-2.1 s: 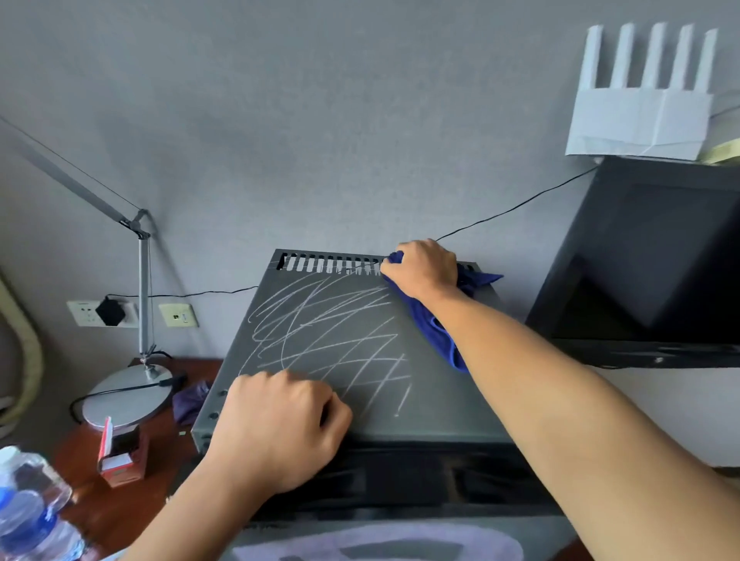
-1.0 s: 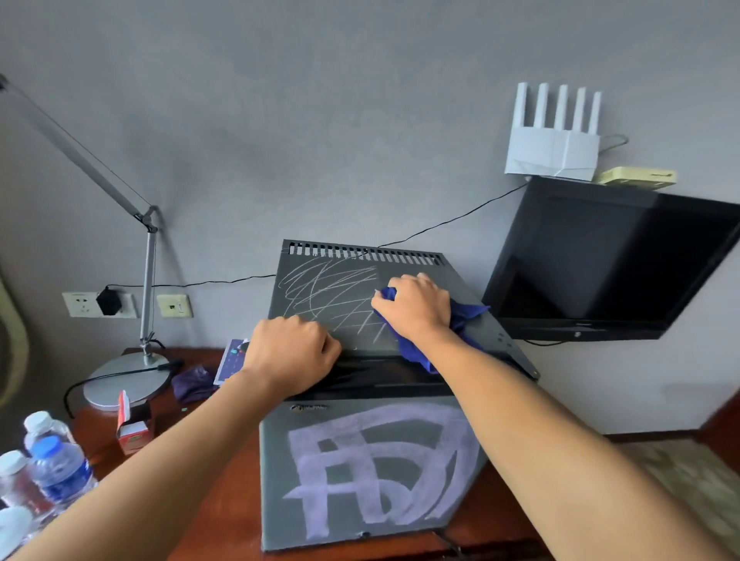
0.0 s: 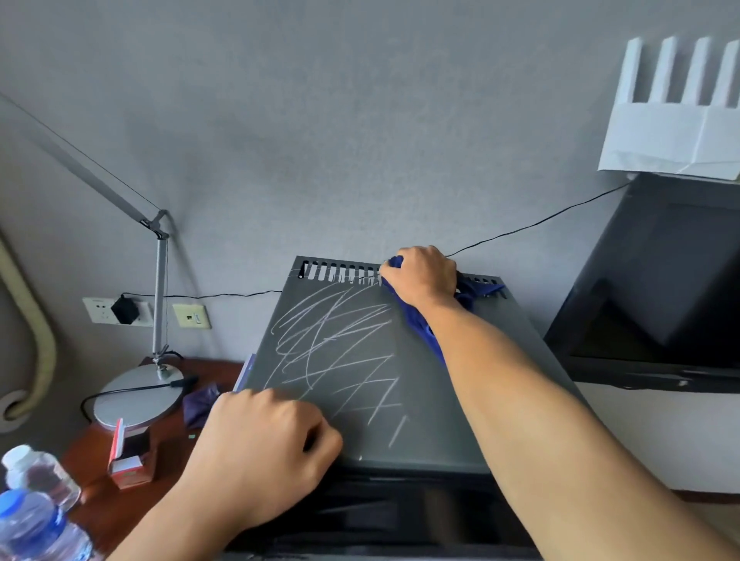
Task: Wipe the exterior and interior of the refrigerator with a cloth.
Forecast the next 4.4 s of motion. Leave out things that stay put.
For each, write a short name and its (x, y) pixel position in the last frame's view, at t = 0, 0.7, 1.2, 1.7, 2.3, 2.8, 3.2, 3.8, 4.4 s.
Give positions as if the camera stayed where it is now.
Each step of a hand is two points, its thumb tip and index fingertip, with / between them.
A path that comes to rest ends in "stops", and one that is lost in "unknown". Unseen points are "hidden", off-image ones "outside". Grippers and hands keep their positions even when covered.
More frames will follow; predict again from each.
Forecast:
blue cloth: (460, 294) (475, 340) (493, 425) (450, 314) (434, 283) (445, 376) (444, 385) (418, 274) (422, 318)
left hand: (319, 433)/(278, 442) (333, 413)/(296, 426) (328, 420)/(286, 449) (317, 441)/(273, 462) (319, 433)/(279, 444) (306, 432)/(256, 456) (297, 417)/(258, 433) (299, 422)/(253, 426) (306, 390)/(264, 409)
right hand: (391, 268)/(409, 279) (383, 301)/(400, 317) (376, 356)/(398, 383) (376, 277)/(391, 290) (374, 257)/(383, 267) (351, 322)/(366, 340) (349, 324)/(365, 343) (357, 250)/(366, 260) (339, 281)/(357, 288)

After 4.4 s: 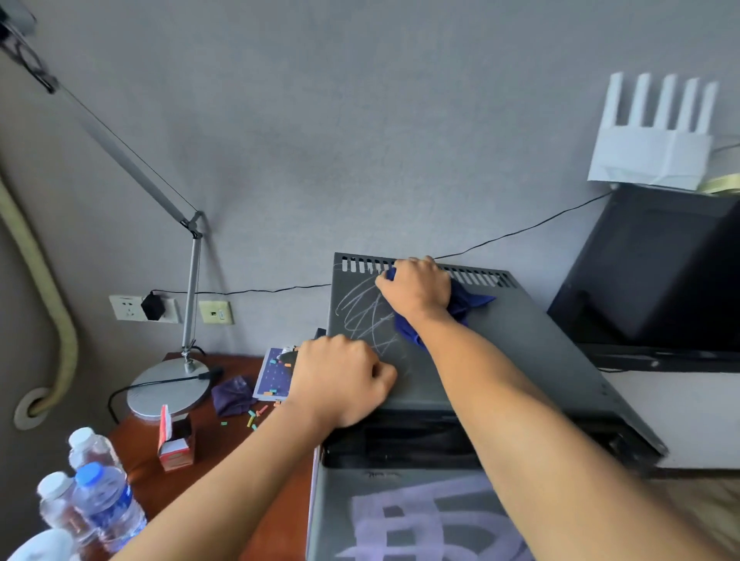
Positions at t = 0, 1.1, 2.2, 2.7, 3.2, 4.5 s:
blue cloth: (456, 302) (439, 285) (439, 344) (430, 333) (400, 259) (418, 369)
left hand: (384, 354)/(351, 369) (369, 382)/(336, 394) (360, 365)/(343, 391) (357, 374)/(335, 400) (357, 375)/(332, 391) (323, 451)/(294, 504)
right hand: (385, 272)/(397, 278) (374, 260)/(385, 268) (352, 305)/(366, 313) (349, 293)/(364, 308) (346, 241)/(354, 249) (320, 334)/(345, 350)

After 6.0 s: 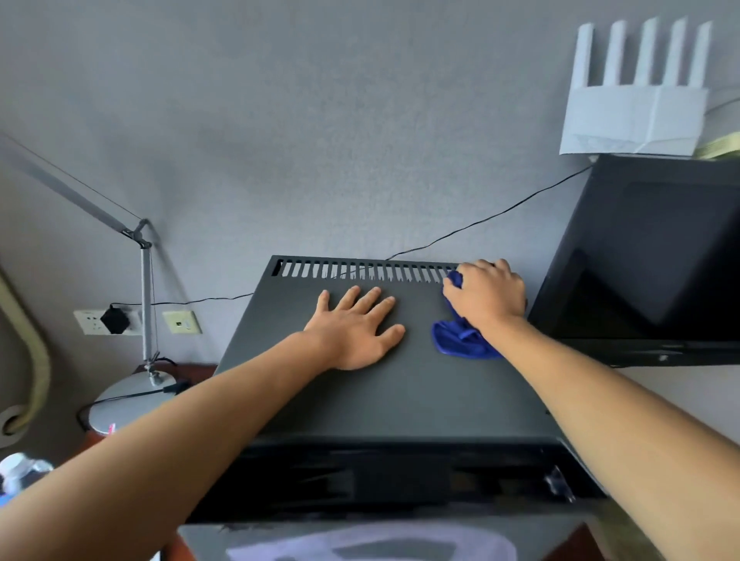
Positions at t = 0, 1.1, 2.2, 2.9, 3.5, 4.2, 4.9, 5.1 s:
blue cloth: (458, 331) (521, 423) (508, 308) (510, 351) (595, 422) (483, 305) (592, 461) (586, 424)
left hand: (401, 324)/(392, 295) (370, 395)/(334, 363) (487, 299)/(489, 280) (488, 293)/(478, 277) (501, 305)/(489, 283) (490, 304)/(489, 281) stops
right hand: (452, 277)/(462, 281) (530, 390)/(525, 336) (509, 291)/(507, 280) (506, 317)/(493, 317) (583, 436)/(577, 401) (480, 271)/(476, 273) (582, 491)/(560, 444) (580, 438)/(553, 408)

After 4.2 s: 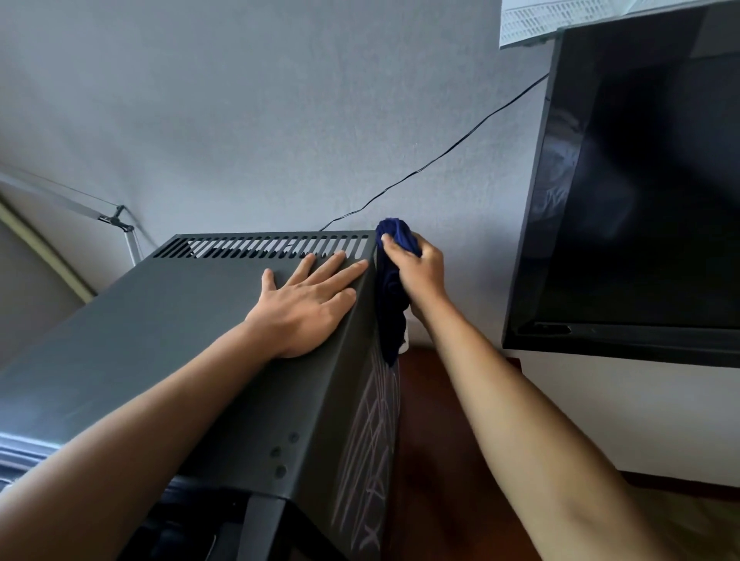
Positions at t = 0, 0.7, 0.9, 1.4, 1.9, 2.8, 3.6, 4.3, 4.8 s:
blue cloth: (392, 283) (351, 526) (365, 473) (394, 301) (378, 387) (390, 327) (351, 520) (392, 331) (385, 369)
right hand: (383, 239)/(386, 242) outside/(312, 493) (314, 496)/(338, 440) (383, 263)/(387, 261) (362, 345)/(370, 332) (381, 281)/(385, 282) (313, 539)/(334, 477) (384, 292)/(387, 290) (376, 333)/(379, 324)

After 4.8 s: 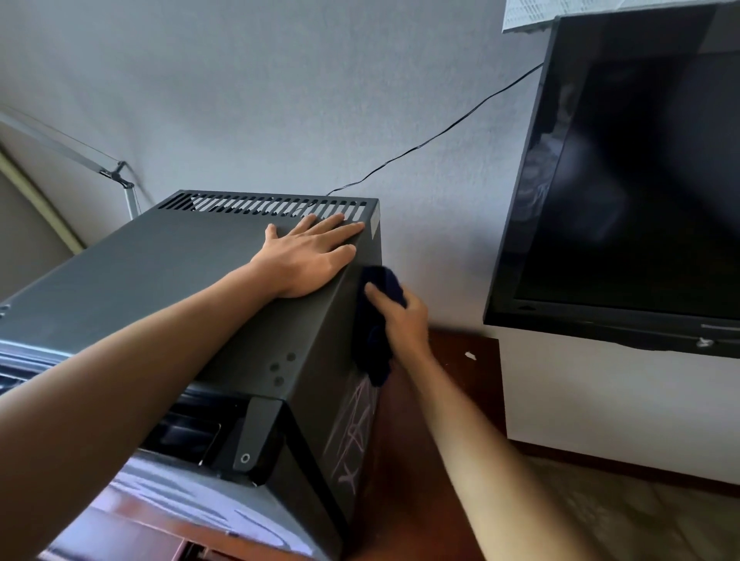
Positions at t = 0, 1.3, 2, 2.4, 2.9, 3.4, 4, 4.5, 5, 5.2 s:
blue cloth: (373, 324) (385, 298) (333, 508) (377, 338) (388, 300) (338, 493) outside outside (345, 504) (354, 530)
left hand: (351, 243)/(362, 220) (345, 303)/(367, 249) stops
right hand: (367, 290)/(371, 284) (378, 263)/(380, 264) (326, 451)/(334, 424) (370, 304)/(374, 300) (377, 276)/(380, 274) (323, 452)/(335, 425) (343, 542)/(346, 522) (346, 522)/(345, 507) (336, 439)/(361, 466) (350, 467)/(352, 478)

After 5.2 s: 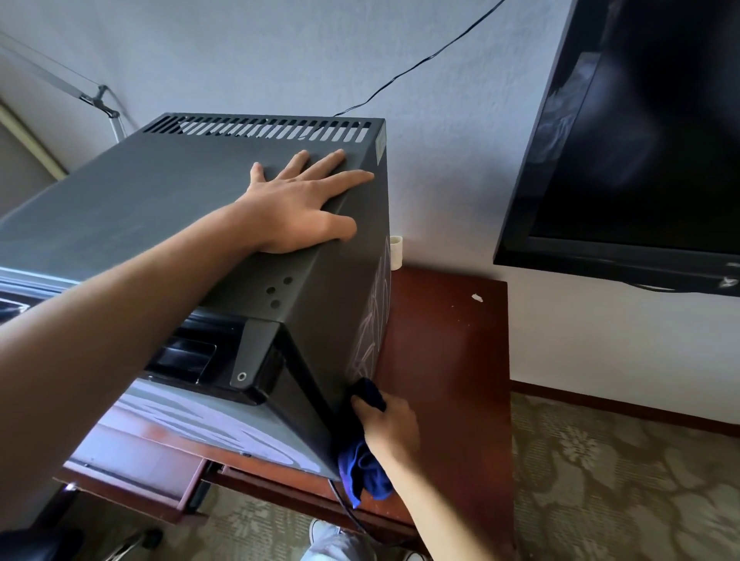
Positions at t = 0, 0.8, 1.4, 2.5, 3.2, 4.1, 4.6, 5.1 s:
blue cloth: (358, 451) (364, 451) (358, 464) (353, 409) (378, 474) (367, 445) (382, 463) (351, 354)
right hand: (355, 396)/(357, 406) (359, 391)/(351, 395) (343, 440)/(355, 398) (342, 437)/(350, 340) (368, 454)/(367, 415) (352, 422)/(360, 348) (369, 446)/(369, 414) (342, 394)/(355, 306)

